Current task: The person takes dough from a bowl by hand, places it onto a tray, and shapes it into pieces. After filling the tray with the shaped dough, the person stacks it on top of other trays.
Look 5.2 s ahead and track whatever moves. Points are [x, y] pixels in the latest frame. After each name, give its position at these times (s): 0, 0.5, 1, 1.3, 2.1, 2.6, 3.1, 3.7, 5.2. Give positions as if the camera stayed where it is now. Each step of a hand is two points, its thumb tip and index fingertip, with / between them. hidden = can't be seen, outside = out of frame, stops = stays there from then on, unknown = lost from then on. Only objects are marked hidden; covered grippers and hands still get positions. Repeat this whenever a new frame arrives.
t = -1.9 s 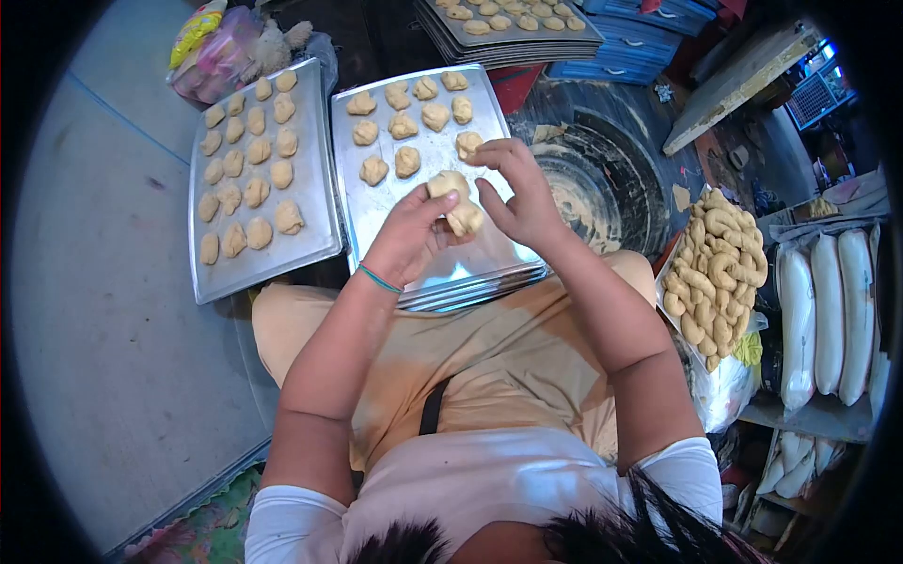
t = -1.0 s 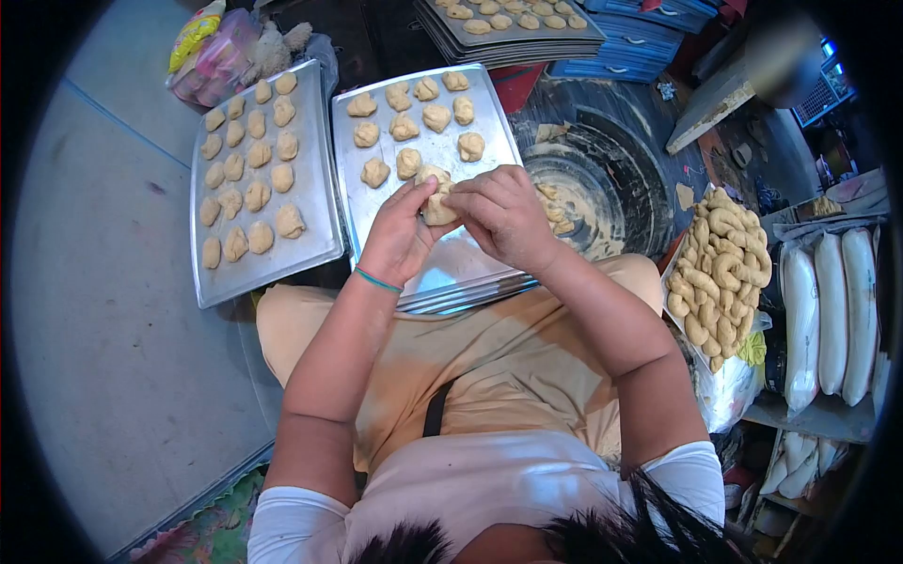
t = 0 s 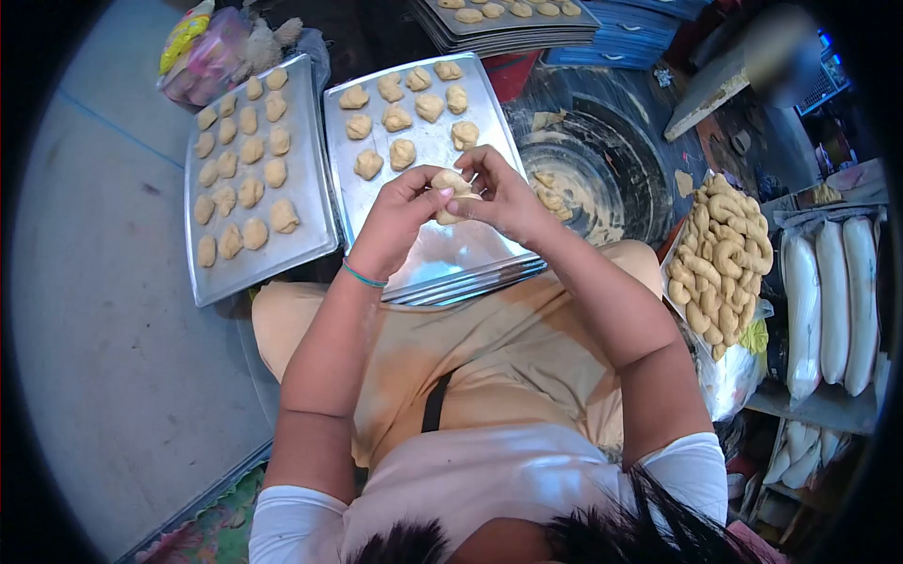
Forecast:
folded oblong dough piece: [451, 196] [465, 190] [465, 195] [474, 193] [460, 194] [462, 196] [459, 212] [434, 140] [437, 140]
left hand: [446, 190]/[455, 180] [452, 183]/[454, 172] [456, 185]/[456, 176] [464, 186]/[459, 176] [459, 190]/[452, 179] [468, 199]/[462, 181] [459, 192]/[452, 202] [406, 182]/[404, 175] [397, 173]/[404, 150]
right hand: [450, 207]/[457, 176] [469, 178]/[467, 177] [465, 201]/[468, 179] [472, 182]/[477, 170] [471, 196]/[471, 180] [469, 178]/[475, 176] [451, 217]/[449, 188] [439, 126]/[436, 121] [449, 149]/[457, 122]

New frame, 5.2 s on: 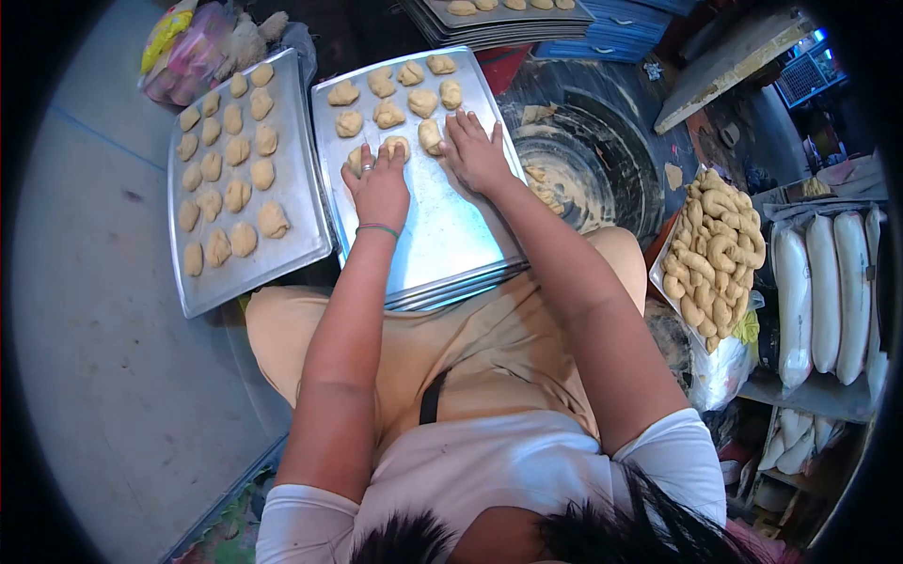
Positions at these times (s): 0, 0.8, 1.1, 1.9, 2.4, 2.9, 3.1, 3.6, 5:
left hand: [390, 172]/[398, 148] [366, 169]/[366, 159] [382, 177]/[382, 152] [465, 233]/[463, 205] [462, 233]/[460, 207] [463, 230]/[463, 204] stops
right hand: [444, 146]/[453, 118] [442, 109]/[446, 81] [544, 93]/[553, 79] [497, 244]/[493, 235] [514, 206]/[519, 184] [496, 236]/[510, 220] [507, 235]/[500, 231] [517, 246]/[510, 237] [510, 247]/[510, 229]

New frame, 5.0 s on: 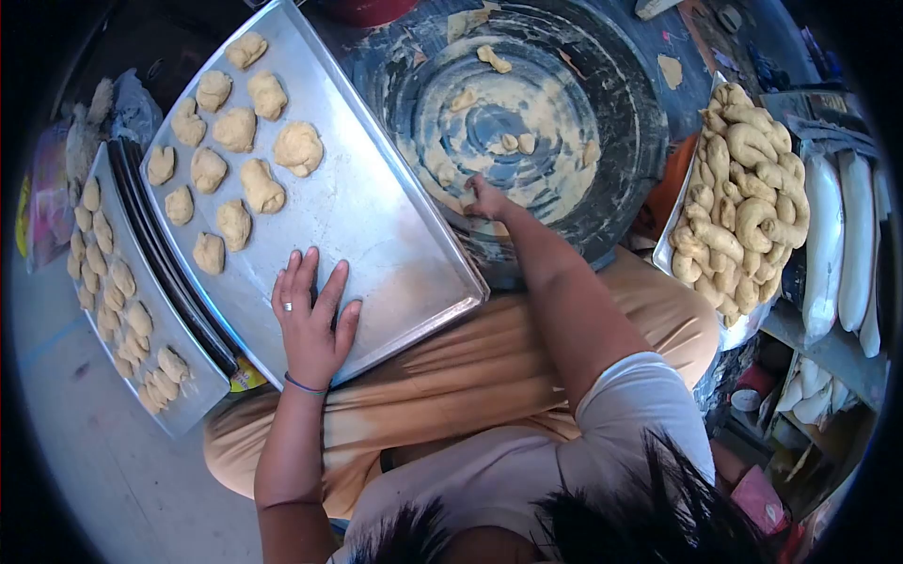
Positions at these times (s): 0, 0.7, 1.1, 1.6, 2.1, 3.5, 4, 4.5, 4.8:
curved dough piece: hidden [521, 245] [504, 167] [251, 294] hidden [242, 306] stops
lumpy dough piece: hidden [521, 244] [505, 163] [266, 283] [315, 258] [299, 251] stops
round dough piece: hidden [521, 243] [507, 157] [277, 277] [341, 230] [344, 221] stops
tapered dough piece: hidden [521, 245] [513, 185] [287, 317] [272, 283] stops
small dough ball: [526, 142] [526, 142] [526, 142] [526, 142] [526, 142] [526, 142] [495, 133] [490, 108] [569, 108]
right hand: [466, 213]/[462, 186] [497, 240]/[485, 233] [505, 175]/[475, 143] [256, 317]/[250, 267] [277, 265]/[281, 214] [542, 134]/[550, 126] [494, 126]/[495, 130] [494, 103]/[481, 98] [567, 56]/[552, 75]

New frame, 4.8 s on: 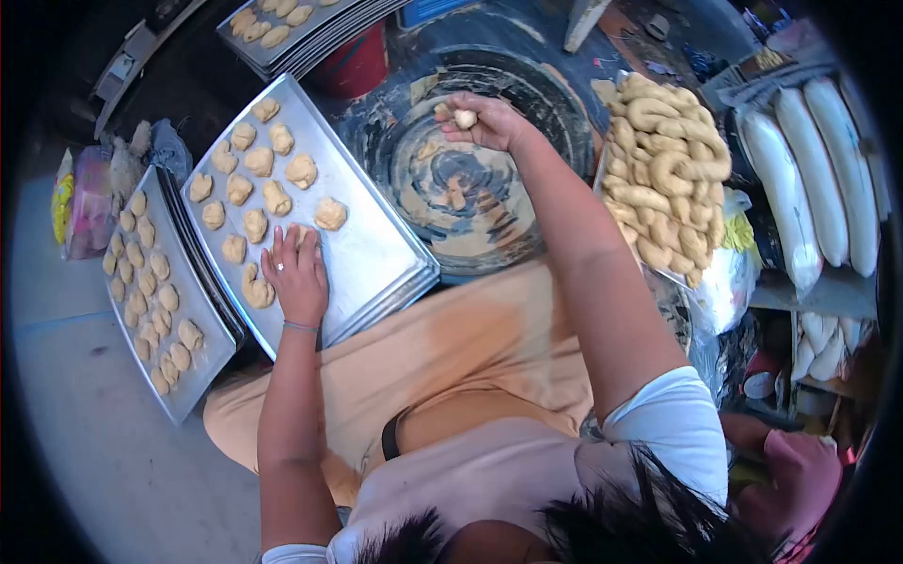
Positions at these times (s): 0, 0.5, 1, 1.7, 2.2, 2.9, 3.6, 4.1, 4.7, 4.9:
small dough ball: [464, 118] [639, 268] [618, 308] [596, 310] [653, 281] [686, 323] [802, 323] hidden hidden hidden
left hand: [315, 255]/[312, 230] [550, 303]/[553, 266] [602, 305]/[602, 290] [590, 299]/[587, 293] [583, 294]/[582, 294] [634, 313]/[627, 297] [613, 323]/[610, 314] [613, 344]/[606, 331] [592, 352]/[591, 340] [590, 352]/[590, 342]
right hand: [455, 87]/[450, 101] [645, 245]/[618, 244] [608, 319]/[619, 280] [579, 318]/[591, 283] [645, 279]/[651, 255] [702, 301]/[691, 290] [807, 329]/[804, 309] unknown

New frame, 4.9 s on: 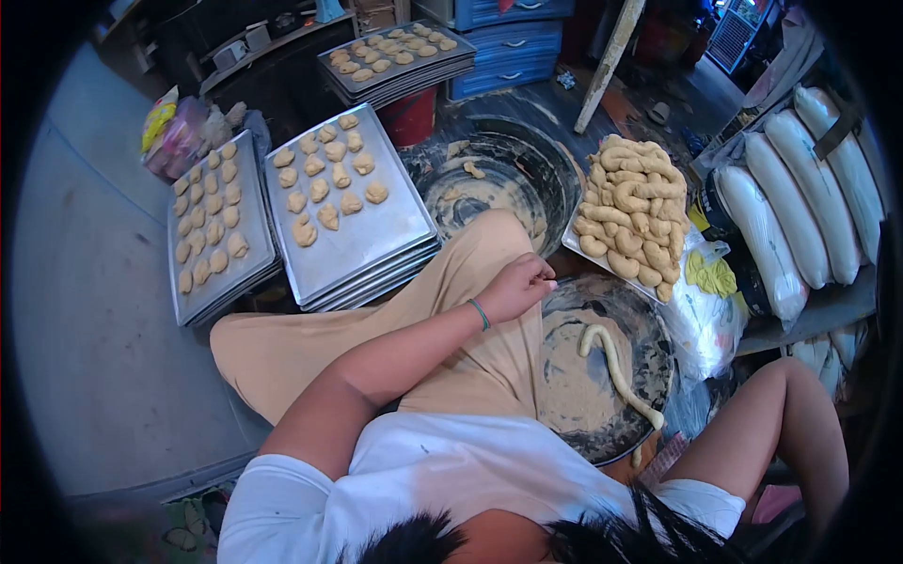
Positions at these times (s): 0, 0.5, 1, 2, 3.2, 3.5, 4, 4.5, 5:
left hand: [549, 284]/[550, 280] [541, 282]/[538, 277] [539, 285]/[536, 278] [539, 289]/[538, 282] [381, 191]/[380, 180] [390, 199]/[382, 182] stops

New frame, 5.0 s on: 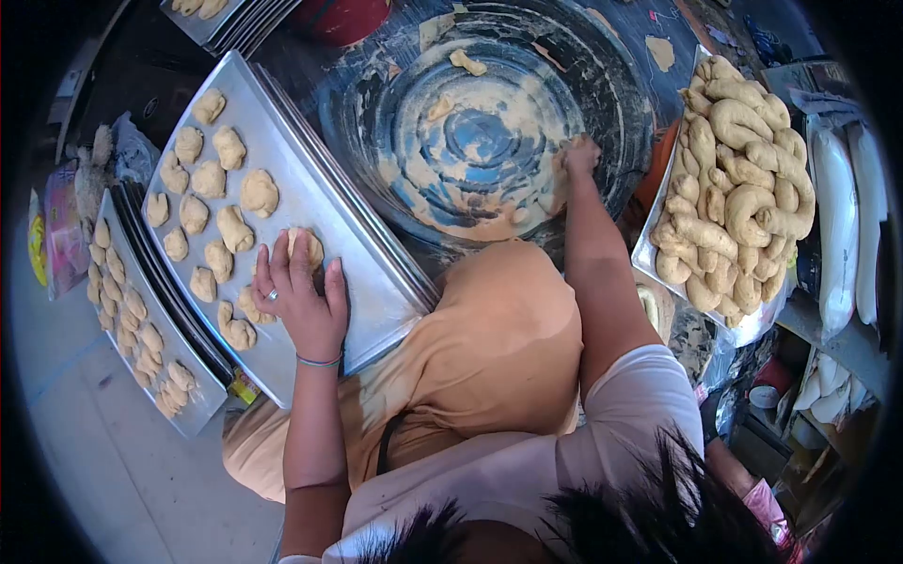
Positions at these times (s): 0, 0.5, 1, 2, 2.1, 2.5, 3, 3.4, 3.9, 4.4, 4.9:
handful of dough pieces: hidden hidden hidden [444, 208] [438, 210] [453, 222] [464, 236] [445, 255] [401, 302] [291, 425] [293, 370]
left hand: [333, 262]/[302, 232] [330, 260]/[302, 228] [330, 260]/[302, 231] [328, 260]/[303, 231] [328, 259]/[303, 231] [332, 262]/[306, 233] [331, 264]/[305, 238] [329, 276]/[300, 248] [308, 401]/[271, 385] [292, 424]/[265, 406] [281, 396]/[269, 384]
right hand: [566, 141]/[579, 136] [516, 200]/[540, 172] [445, 147]/[462, 138] [439, 194]/[429, 170] [451, 214]/[432, 192] [472, 226]/[446, 212] [481, 240]/[461, 224] [490, 239]/[485, 226] [512, 228]/[510, 213] [323, 425]/[285, 393] [298, 373]/[287, 337]

